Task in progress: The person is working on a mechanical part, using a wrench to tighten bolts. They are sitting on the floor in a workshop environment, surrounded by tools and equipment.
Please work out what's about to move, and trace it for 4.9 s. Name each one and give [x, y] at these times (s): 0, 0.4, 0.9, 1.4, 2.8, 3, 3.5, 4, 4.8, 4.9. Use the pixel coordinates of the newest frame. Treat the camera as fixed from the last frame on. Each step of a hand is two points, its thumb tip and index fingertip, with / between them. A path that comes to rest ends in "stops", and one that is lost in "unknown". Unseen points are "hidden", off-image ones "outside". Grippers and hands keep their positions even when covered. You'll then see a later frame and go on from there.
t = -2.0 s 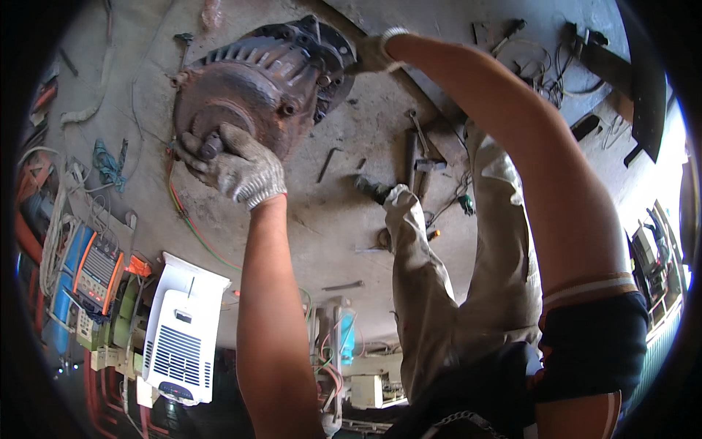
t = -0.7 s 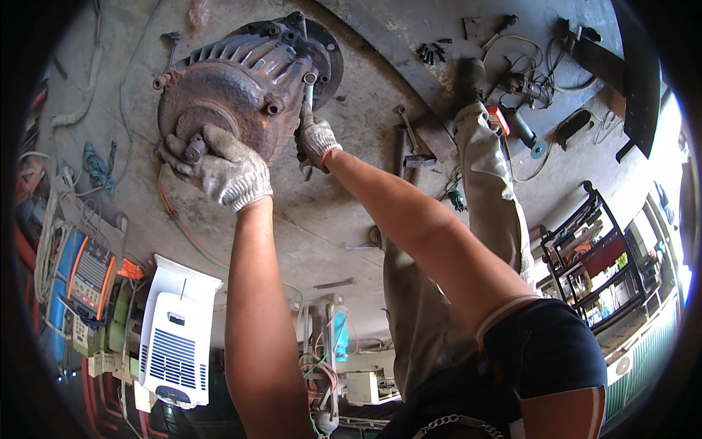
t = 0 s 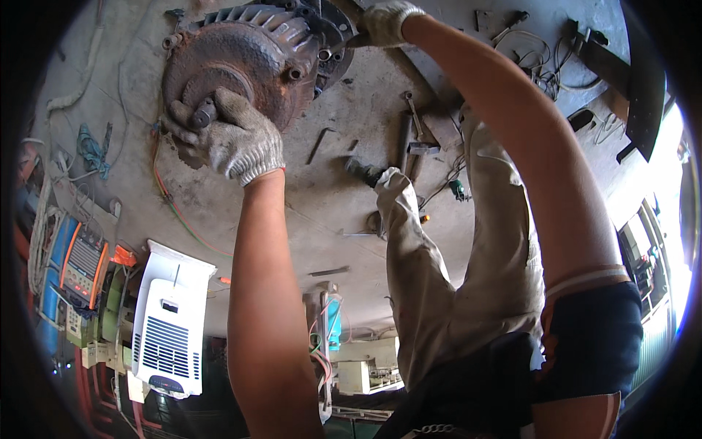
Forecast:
silver combination wrench: [355, 42] [350, 77] [318, 88] [341, 33] [345, 75] [347, 40] [337, 87] [313, 88] [335, 48] [339, 56]
left hand: [228, 86]/[184, 100] [227, 86]/[176, 103] [225, 88]/[178, 106] [222, 91]/[180, 109] [214, 94]/[181, 114] [220, 92]/[181, 110] [216, 94]/[179, 107] [212, 99]/[181, 114] [206, 104]/[179, 117] [199, 109]/[171, 121]
right hand: [345, 45]/[356, 28] [347, 81]/[360, 91] [316, 85]/[306, 105] [341, 47]/[361, 38] [336, 74]/[347, 88] [342, 46]/[360, 34] [334, 90]/[340, 105] [312, 87]/[297, 107] [345, 50]/[354, 43] [343, 57]/[355, 48]

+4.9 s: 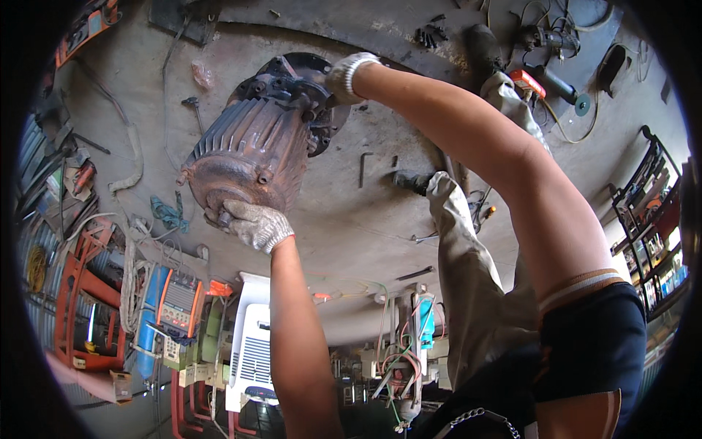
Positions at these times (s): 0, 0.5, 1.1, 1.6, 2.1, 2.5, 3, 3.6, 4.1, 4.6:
silver combination wrench: [328, 104] [340, 127] [316, 147] [319, 144] [324, 141] [330, 135] [333, 167] [345, 134] [359, 122] [362, 134]
left hand: [228, 200]/[215, 208] [232, 199]/[221, 208] [233, 208]/[209, 209] [235, 210]/[211, 210] [237, 210]/[212, 211] [237, 214]/[214, 216] [208, 229]/[196, 226] [195, 260]/[195, 252] [216, 252]/[190, 264] [206, 248]/[194, 252]
right hand: [330, 105]/[341, 89] [340, 135]/[352, 135] [313, 150]/[317, 165] [317, 150]/[323, 159] [321, 146]/[331, 157] [331, 140]/[338, 144] [336, 171]/[343, 177] [350, 136]/[352, 150] [362, 122]/[362, 138] [363, 134]/[363, 150]

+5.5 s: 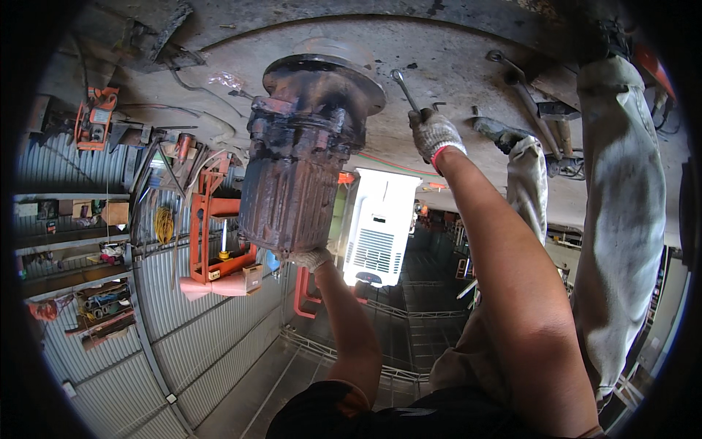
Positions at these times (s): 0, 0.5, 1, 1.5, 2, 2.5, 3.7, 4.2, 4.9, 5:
silver combination wrench: [414, 105] [416, 103] [420, 101] [421, 85] [360, 170] [353, 157] [363, 143] [362, 140] [375, 120] [380, 127]
right hand: [410, 111]/[418, 121] [413, 110]/[419, 119] [417, 108]/[421, 116] [415, 94]/[421, 98] [360, 180]/[368, 171] [354, 166]/[359, 168] [364, 154]/[376, 146] [363, 150]/[378, 141] [371, 127]/[387, 101] [382, 135]/[403, 117]

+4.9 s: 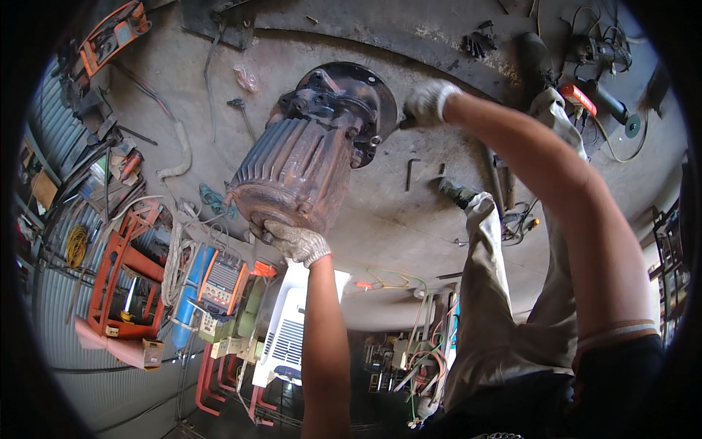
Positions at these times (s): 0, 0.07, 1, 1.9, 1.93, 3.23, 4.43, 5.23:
silver combination wrench: [399, 126] [399, 136] [374, 152] [388, 142] [386, 142] [356, 109] [382, 145] [371, 151]
left hand: [279, 222]/[258, 222] [278, 222]/[257, 222] [270, 215]/[263, 216] [273, 209]/[266, 211] stops
right hand: [399, 127]/[411, 116] [404, 138]/[416, 134] [374, 157]/[384, 174] [389, 147]/[402, 154] [386, 149]/[397, 157] [362, 107]/[358, 84] [382, 154]/[388, 163] [369, 157]/[368, 170]

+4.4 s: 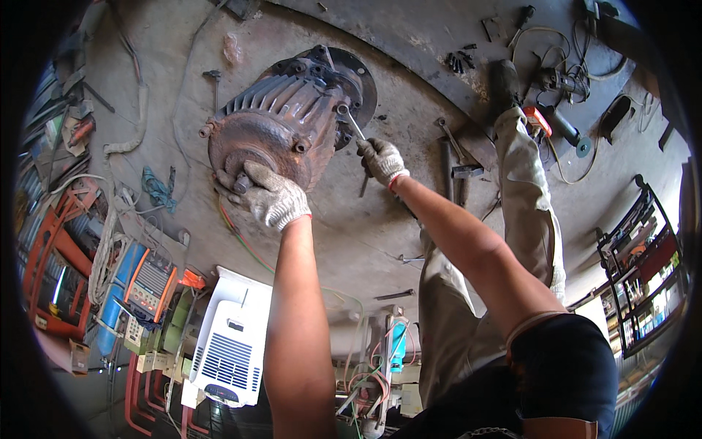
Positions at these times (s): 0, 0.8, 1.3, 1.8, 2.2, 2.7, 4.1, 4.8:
silver combination wrench: [359, 133] [348, 136] [358, 133] [374, 106] [369, 91] [357, 137] [357, 83] [354, 136]
right hand: [358, 141]/[360, 153] [346, 140]/[341, 155] [356, 139]/[360, 153] [370, 109]/[385, 106] [368, 98]/[384, 79] [355, 142]/[356, 155] [361, 91]/[360, 69] [349, 143]/[349, 153]

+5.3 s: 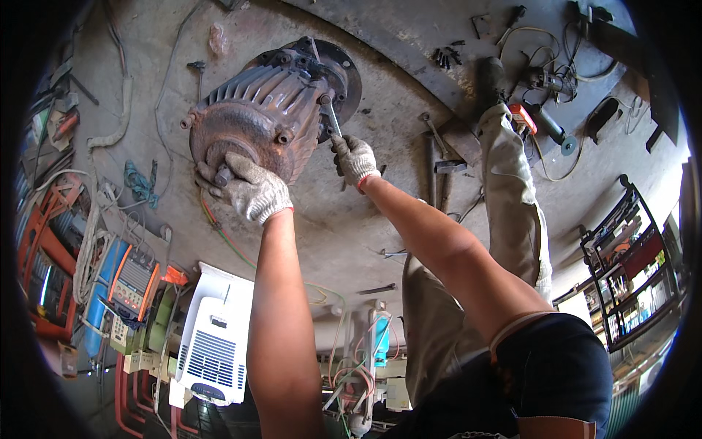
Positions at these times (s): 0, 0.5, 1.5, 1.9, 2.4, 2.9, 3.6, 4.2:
silver combination wrench: [336, 127] [341, 126] [381, 90] [383, 112] [368, 129] [365, 125] [375, 118] [357, 127]
right hand: [333, 136]/[332, 149] [338, 135]/[343, 149] [372, 103]/[381, 104] [380, 105]/[369, 104] [368, 118]/[359, 115] [362, 114]/[351, 110] [366, 116]/[359, 112] [359, 139]/[359, 120]

